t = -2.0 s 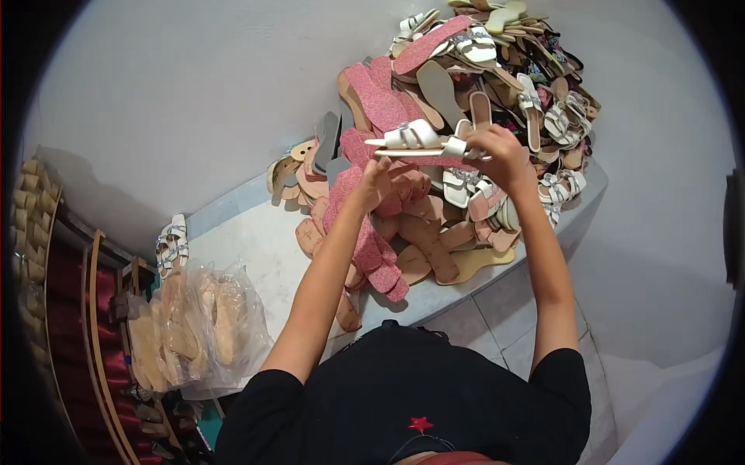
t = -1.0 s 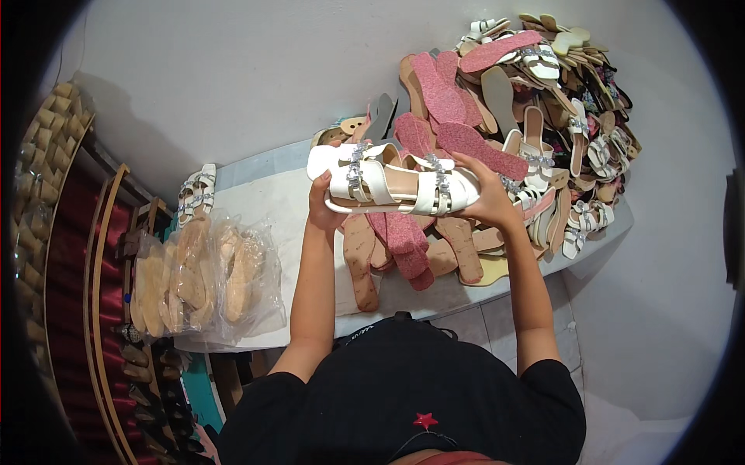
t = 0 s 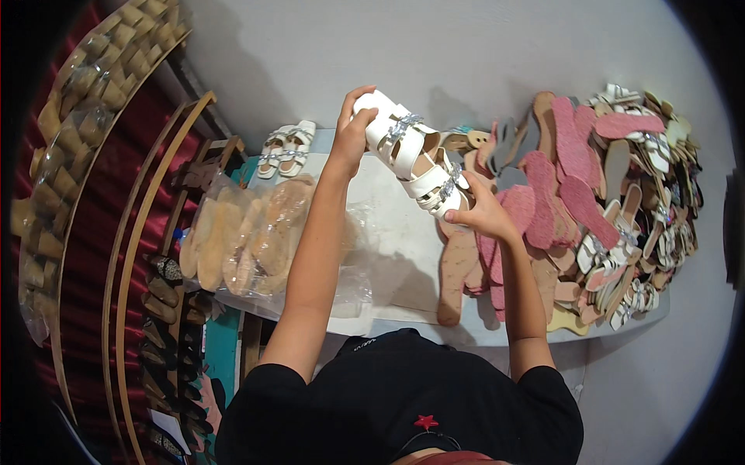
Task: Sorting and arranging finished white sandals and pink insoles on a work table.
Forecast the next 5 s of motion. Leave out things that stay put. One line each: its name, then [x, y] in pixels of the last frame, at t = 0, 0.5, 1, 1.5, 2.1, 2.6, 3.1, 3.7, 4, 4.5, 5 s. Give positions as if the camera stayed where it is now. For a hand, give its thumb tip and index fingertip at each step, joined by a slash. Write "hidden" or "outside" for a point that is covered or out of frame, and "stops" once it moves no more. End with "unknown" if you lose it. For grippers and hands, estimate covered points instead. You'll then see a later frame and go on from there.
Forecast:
pair of white sandals: [410, 153] [324, 124] [334, 151] [328, 155] stops
pink insole: [589, 212] [589, 212] [589, 212] [589, 212] [589, 212] [589, 212] [589, 212] [601, 213] [565, 214] [556, 220] [538, 264]
white sandal with silver trim: [607, 274] [607, 274] [607, 274] [607, 274] [607, 274] [607, 274] [607, 274] [601, 274] [600, 274] [615, 283] [622, 292]
left hand: [375, 110]/[372, 88] [294, 74]/[306, 78] [309, 168]/[307, 160] [308, 168]/[305, 160] [334, 140]/[331, 137] [491, 168]/[487, 162] [572, 224]/[578, 215] [600, 219]/[612, 220] [570, 230]/[574, 228] [587, 242]/[589, 227] [585, 233]/[579, 223]
right hand: [444, 215]/[455, 172] [342, 123]/[339, 128] [341, 154]/[342, 158] [334, 158]/[342, 157] [356, 166]/[360, 170] [482, 199]/[481, 195] [608, 263]/[612, 266] [599, 253]/[602, 281] [597, 258]/[598, 281] [619, 280]/[609, 276] [619, 308]/[609, 286]

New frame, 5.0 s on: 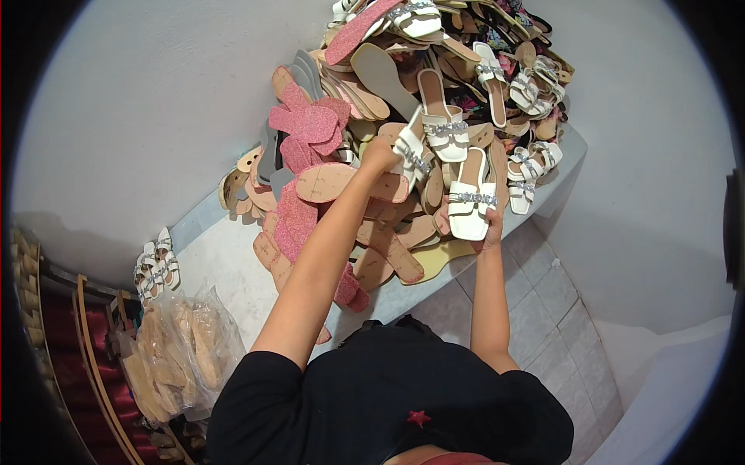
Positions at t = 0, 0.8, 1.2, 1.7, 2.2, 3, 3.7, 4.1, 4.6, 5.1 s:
white sandal with silver trim: [471, 195] [484, 194] [405, 156] [414, 143] [347, 202] [174, 286] [121, 259] [128, 264] [153, 281] [148, 276]
white sandal with silver trim: [411, 149] [369, 131] [350, 139] [319, 157] [299, 213] [159, 284] [111, 247] [122, 252] [149, 270] [145, 264]
left hand: [401, 161]/[391, 156] [337, 138]/[336, 138] [336, 162]/[329, 152] [277, 177]/[284, 174] [246, 202]/[262, 199] [125, 263]/[138, 255] [122, 255]/[120, 249] [130, 264]/[128, 259] [151, 284]/[149, 280] [148, 277]/[138, 275]
right hand: [492, 208]/[464, 193] [479, 211]/[488, 199] [416, 179]/[428, 160] [449, 159]/[453, 137] [385, 172]/[369, 152] [185, 251]/[186, 238] [130, 239]/[135, 243] [134, 258]/[141, 250] [159, 259]/[164, 261] [162, 263]/[167, 265]

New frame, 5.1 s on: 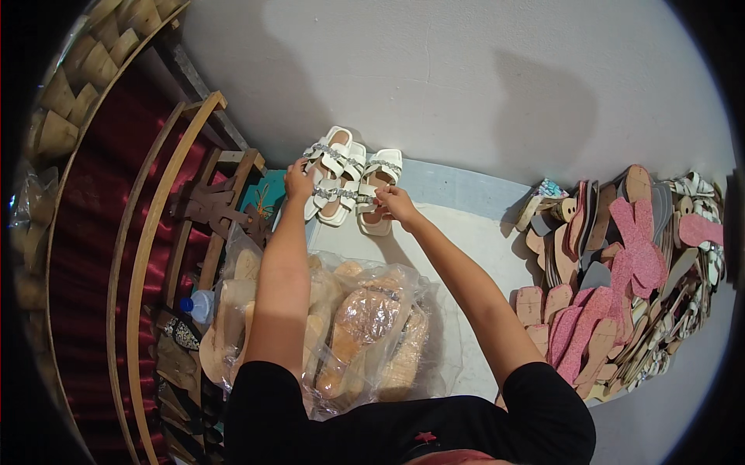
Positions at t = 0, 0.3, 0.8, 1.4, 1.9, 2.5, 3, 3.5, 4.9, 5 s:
white sandal with silver trim: [673, 320] [673, 320] [673, 320] [673, 320] [673, 320] [673, 320] [671, 317] [675, 323] [676, 344] [676, 352]
white sandal with silver trim: [692, 313] [692, 313] [692, 313] [692, 313] [692, 313] [692, 313] [692, 313] [692, 313] [699, 341] [701, 338]
left hand: [316, 173]/[301, 158] [340, 195]/[312, 155] [329, 182]/[302, 151] [342, 179]/[303, 152] [444, 181]/[432, 171] [644, 293]/[638, 272] [653, 328]/[649, 317] [663, 317]/[662, 306] [647, 346]/[654, 311] [645, 355]/[654, 314]
right hand: [374, 191]/[374, 194] [370, 196]/[368, 197] [374, 196]/[372, 199] [390, 197]/[389, 198] [491, 230]/[483, 226] [623, 296]/[620, 289] [645, 325]/[665, 327] [646, 338]/[663, 331] unknown

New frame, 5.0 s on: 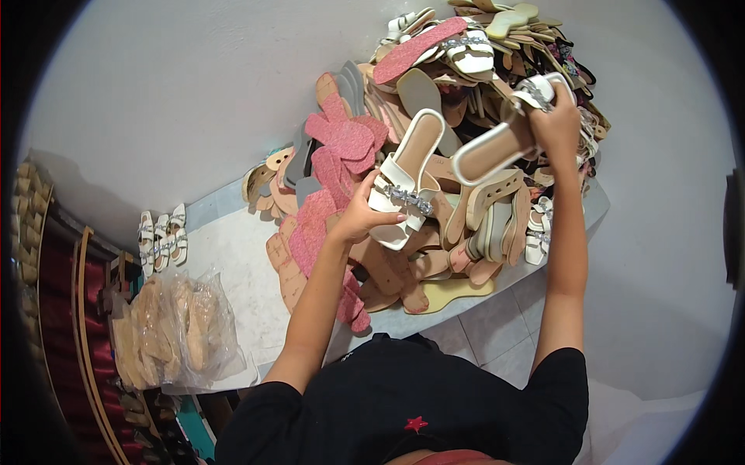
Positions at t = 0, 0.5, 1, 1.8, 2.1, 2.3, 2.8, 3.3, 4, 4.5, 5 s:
white sandal with silver trim: [406, 179] [306, 216] [190, 252] [147, 223] [168, 233] [165, 239] stops
white sandal with silver trim: [510, 131] [312, 156] [184, 206] [144, 201] [166, 215] [161, 223] stops
left hand: [403, 217]/[391, 170] [297, 209]/[305, 184] [187, 231]/[197, 223] [134, 227]/[139, 230] [156, 236]/[158, 234] [163, 238]/[161, 233] [169, 237]/[167, 228] [198, 197]/[200, 190] [454, 192]/[456, 183] [526, 233]/[526, 231] [517, 256]/[516, 242]
right hand: [535, 101]/[546, 86] [316, 131]/[322, 109] [180, 203]/[192, 156] [147, 211]/[155, 207] [170, 227]/[175, 225] [173, 230]/[175, 228] [176, 228]/[185, 223] [249, 236]/[251, 235] [470, 227]/[468, 223] [544, 235]/[544, 237] [541, 214]/[544, 222]

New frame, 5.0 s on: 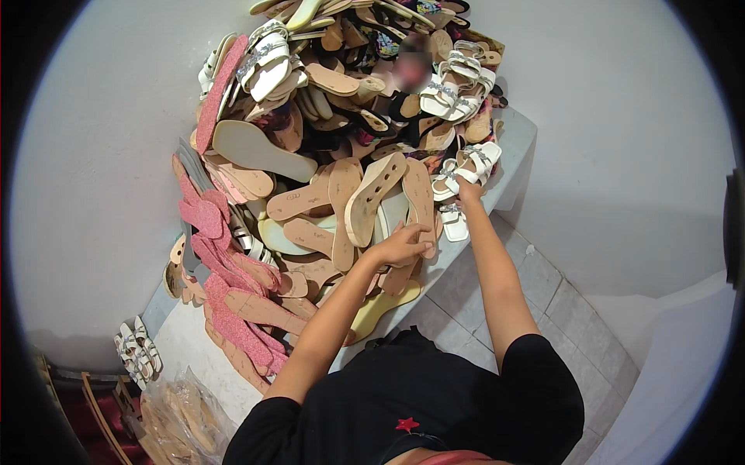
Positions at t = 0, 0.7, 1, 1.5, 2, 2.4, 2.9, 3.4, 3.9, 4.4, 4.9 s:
pair of white sandals: [467, 170] [479, 148] [429, 145] [235, 276] [158, 357] [110, 340] [142, 320] [159, 321] [154, 324] stops
left hand: [431, 248]/[429, 229] [417, 221]/[416, 204] [397, 213]/[390, 195] [190, 274]/[212, 227] [140, 334]/[127, 309] [113, 342]/[117, 327] [137, 339]/[138, 336] [154, 346]/[149, 335] [148, 333]/[147, 327] [168, 297]/[178, 289] [293, 242]/[307, 228]
right hand: [458, 177]/[467, 182] [475, 171]/[486, 165] [440, 176]/[450, 155] [294, 265]/[278, 232] [178, 343]/[171, 325] [122, 320]/[122, 307] [149, 321]/[151, 315] [167, 318]/[168, 313] [168, 319]/[173, 305] [195, 288]/[194, 283] [327, 246]/[324, 241]

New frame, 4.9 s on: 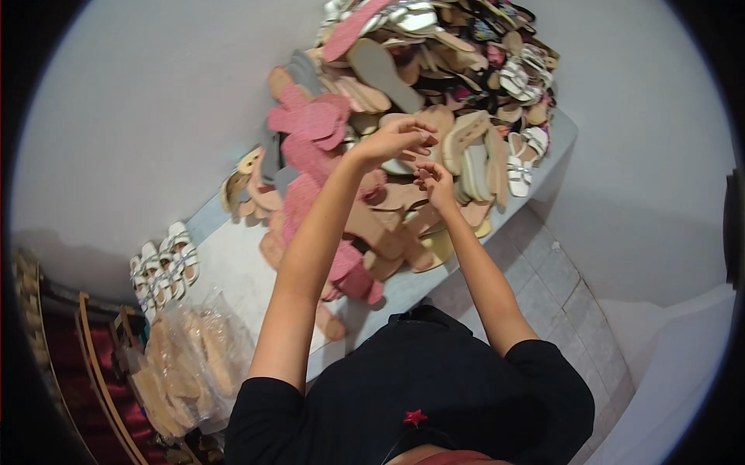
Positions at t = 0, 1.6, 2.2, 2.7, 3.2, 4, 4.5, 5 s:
pair of white sandals: [526, 160] [519, 141] [421, 143] [342, 190] [300, 226] [216, 175] [202, 193] [206, 227]
left hand: [427, 136]/[433, 133] [508, 187]/[505, 180] [402, 216]/[385, 184] [341, 267]/[324, 232] [301, 288]/[284, 254] [191, 215]/[189, 193] [177, 242]/[176, 233] [192, 264]/[188, 254]
right hand: [421, 170]/[418, 167] [525, 135]/[530, 128] [456, 106]/[454, 95] [353, 160]/[373, 117] [300, 186]/[314, 150] [220, 176]/[227, 159] [197, 193]/[211, 177] [206, 224]/[215, 215]

